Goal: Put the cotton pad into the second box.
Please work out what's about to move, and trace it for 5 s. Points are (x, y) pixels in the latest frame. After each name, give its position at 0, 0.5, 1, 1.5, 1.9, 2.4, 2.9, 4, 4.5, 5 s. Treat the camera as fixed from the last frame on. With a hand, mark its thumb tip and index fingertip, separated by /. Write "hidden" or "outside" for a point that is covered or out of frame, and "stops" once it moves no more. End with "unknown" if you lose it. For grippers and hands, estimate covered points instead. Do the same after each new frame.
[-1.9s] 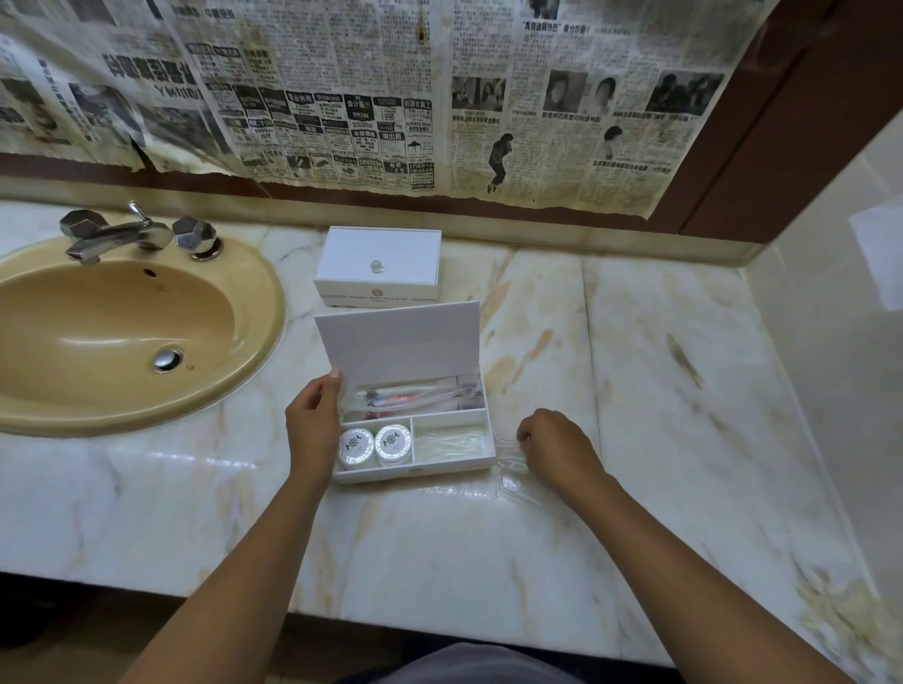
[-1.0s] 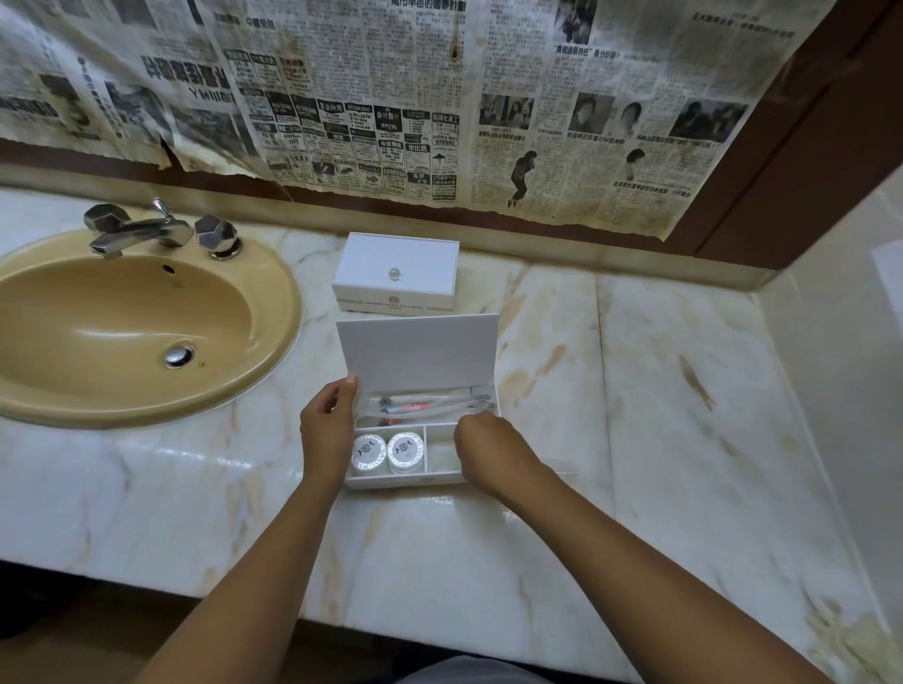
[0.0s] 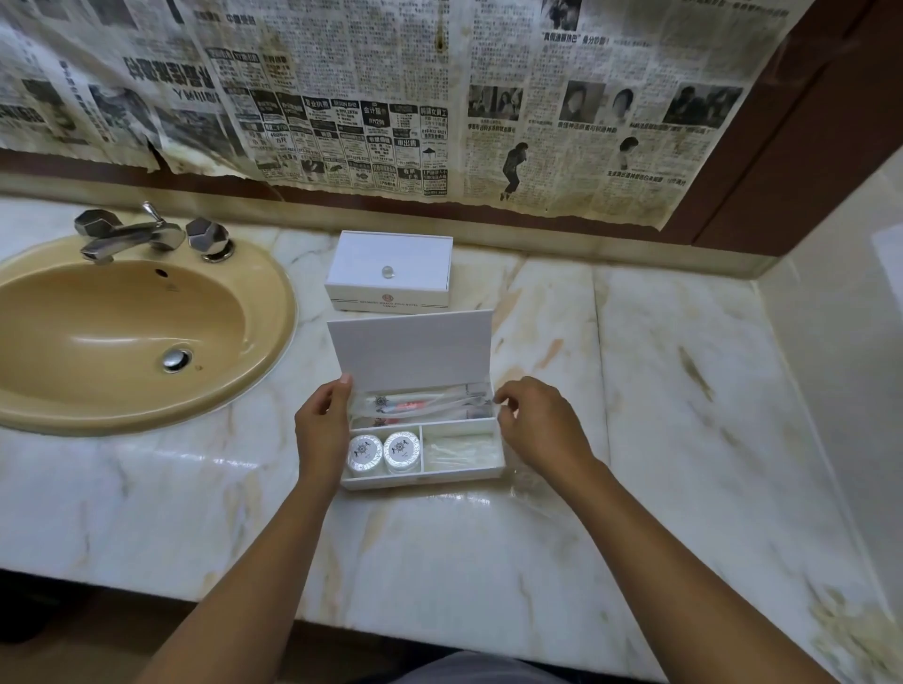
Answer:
white floss pick: hidden (518, 446) (530, 400) (459, 411) hidden hidden hidden hidden hidden hidden
white floss pick: hidden hidden hidden hidden hidden hidden hidden hidden (527, 456) (520, 423)
right hand: (506, 401)/(494, 393) (549, 450)/(526, 448) (533, 394)/(526, 394) (458, 403)/(446, 402) (468, 452)/(450, 447) (469, 437)/(454, 445) (472, 446)/(451, 443) (490, 400)/(481, 394) (535, 457)/(531, 446) (534, 418)/(526, 423)

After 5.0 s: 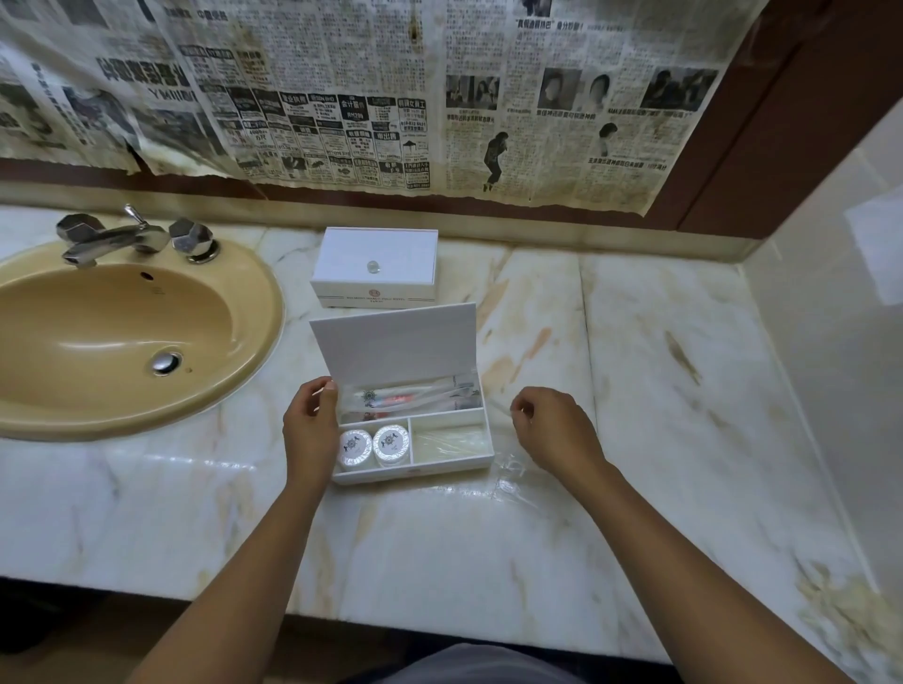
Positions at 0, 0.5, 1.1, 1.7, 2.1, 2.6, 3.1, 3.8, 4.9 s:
white floss pick: hidden hidden hidden hidden (510, 460) (514, 445) (448, 413) (431, 442) hidden
right hand: (522, 406)/(514, 412) (468, 430)/(457, 444) (432, 442)/(442, 459) (502, 412)/(496, 403) (530, 462)/(515, 456) (528, 442)/(514, 450) (448, 405)/(442, 409) (440, 429)/(438, 439) (525, 461)/(515, 458)

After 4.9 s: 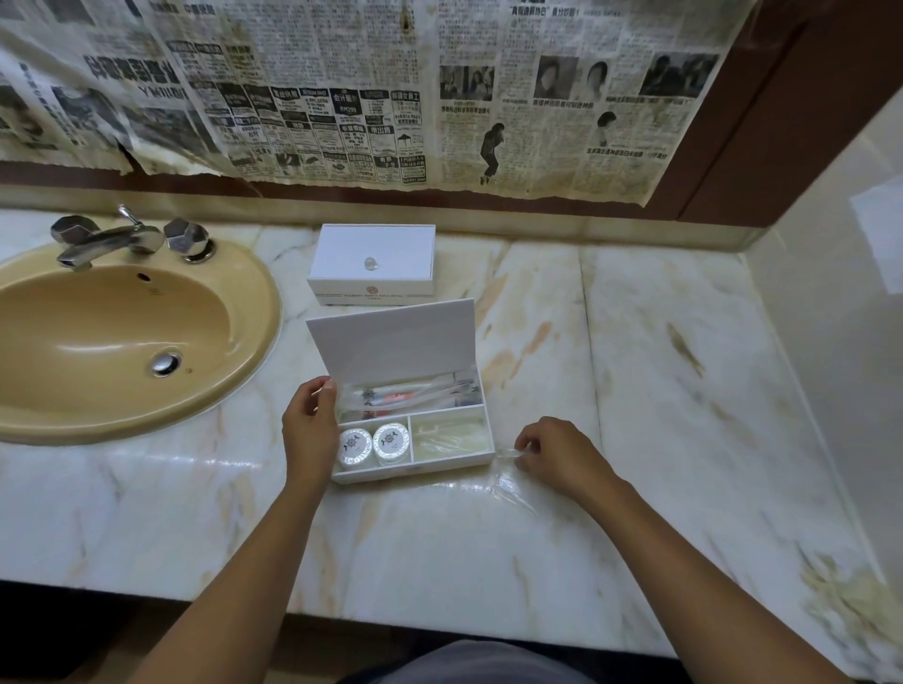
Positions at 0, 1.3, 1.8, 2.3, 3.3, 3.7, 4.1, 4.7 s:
white floss pick: (509, 453) (429, 438) (427, 436) hidden hidden hidden hidden hidden
white floss pick: hidden hidden hidden hidden (521, 430) (458, 400) (433, 436) (428, 438)
right hand: (526, 457)/(516, 454) (443, 438)/(431, 442) (431, 435)/(430, 444) (501, 422)/(500, 409) (518, 425)/(512, 431) (455, 394)/(451, 394) (457, 435)/(436, 429) (441, 431)/(429, 429)

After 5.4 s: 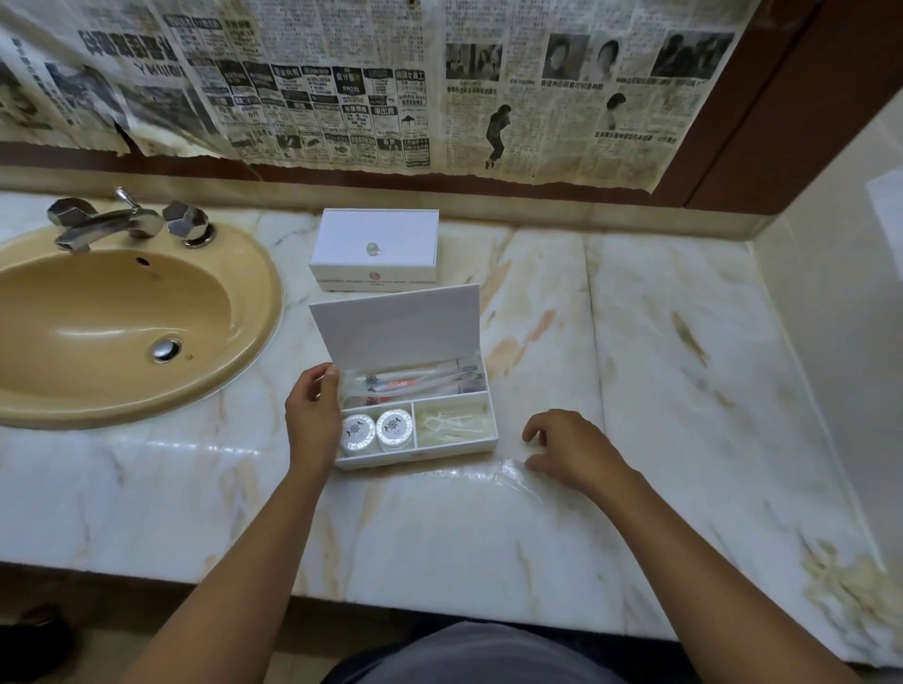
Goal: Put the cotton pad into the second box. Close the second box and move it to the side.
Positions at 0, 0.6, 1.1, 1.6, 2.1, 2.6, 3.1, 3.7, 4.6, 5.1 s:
white compartment box with hinged lid: (408, 386) (408, 387) (407, 386) (409, 387) (409, 387) (407, 387) (408, 385) (408, 387) (406, 393) (408, 409)
white floss pick: (531, 451) (516, 397) (428, 420) (429, 423) hidden hidden hidden hidden hidden hidden
white floss pick: (515, 478) (515, 478) (515, 478) (515, 478) (515, 478) (508, 470) (518, 412) (431, 426) (438, 420) hidden
right hand: (530, 458)/(525, 438) (508, 396)/(503, 398) (442, 423)/(426, 424) (434, 422)/(417, 427) (482, 387)/(478, 377) (510, 476)/(506, 454) (517, 407)/(513, 411) (440, 425)/(429, 427) (408, 303)/(404, 307) (434, 409)/(414, 406)

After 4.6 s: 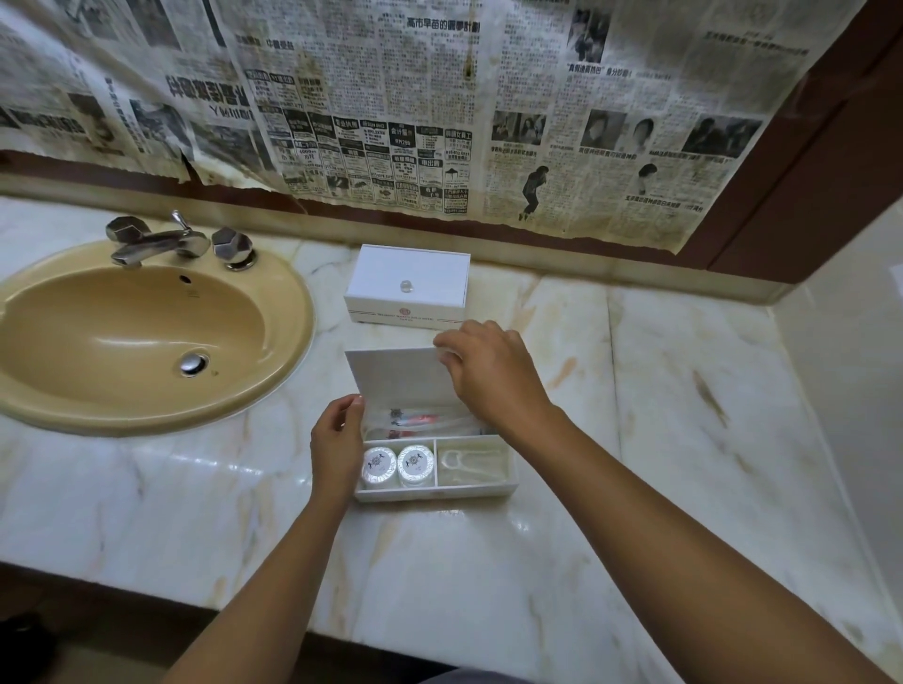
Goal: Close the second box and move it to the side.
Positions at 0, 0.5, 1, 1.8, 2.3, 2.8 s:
white compartment box with hinged lid: (430, 430) (431, 446) (429, 445) (495, 400) (552, 325) (550, 313)
left hand: (355, 402)/(365, 398) (350, 402)/(367, 408) (361, 410)/(361, 406) (434, 365)/(436, 355) (499, 291)/(509, 294) (500, 276)/(495, 276)
right hand: (444, 344)/(438, 346) (459, 449)/(439, 444) (463, 410)/(475, 380) (537, 380)/(574, 349) (588, 305)/(621, 288) (592, 286)/(620, 274)

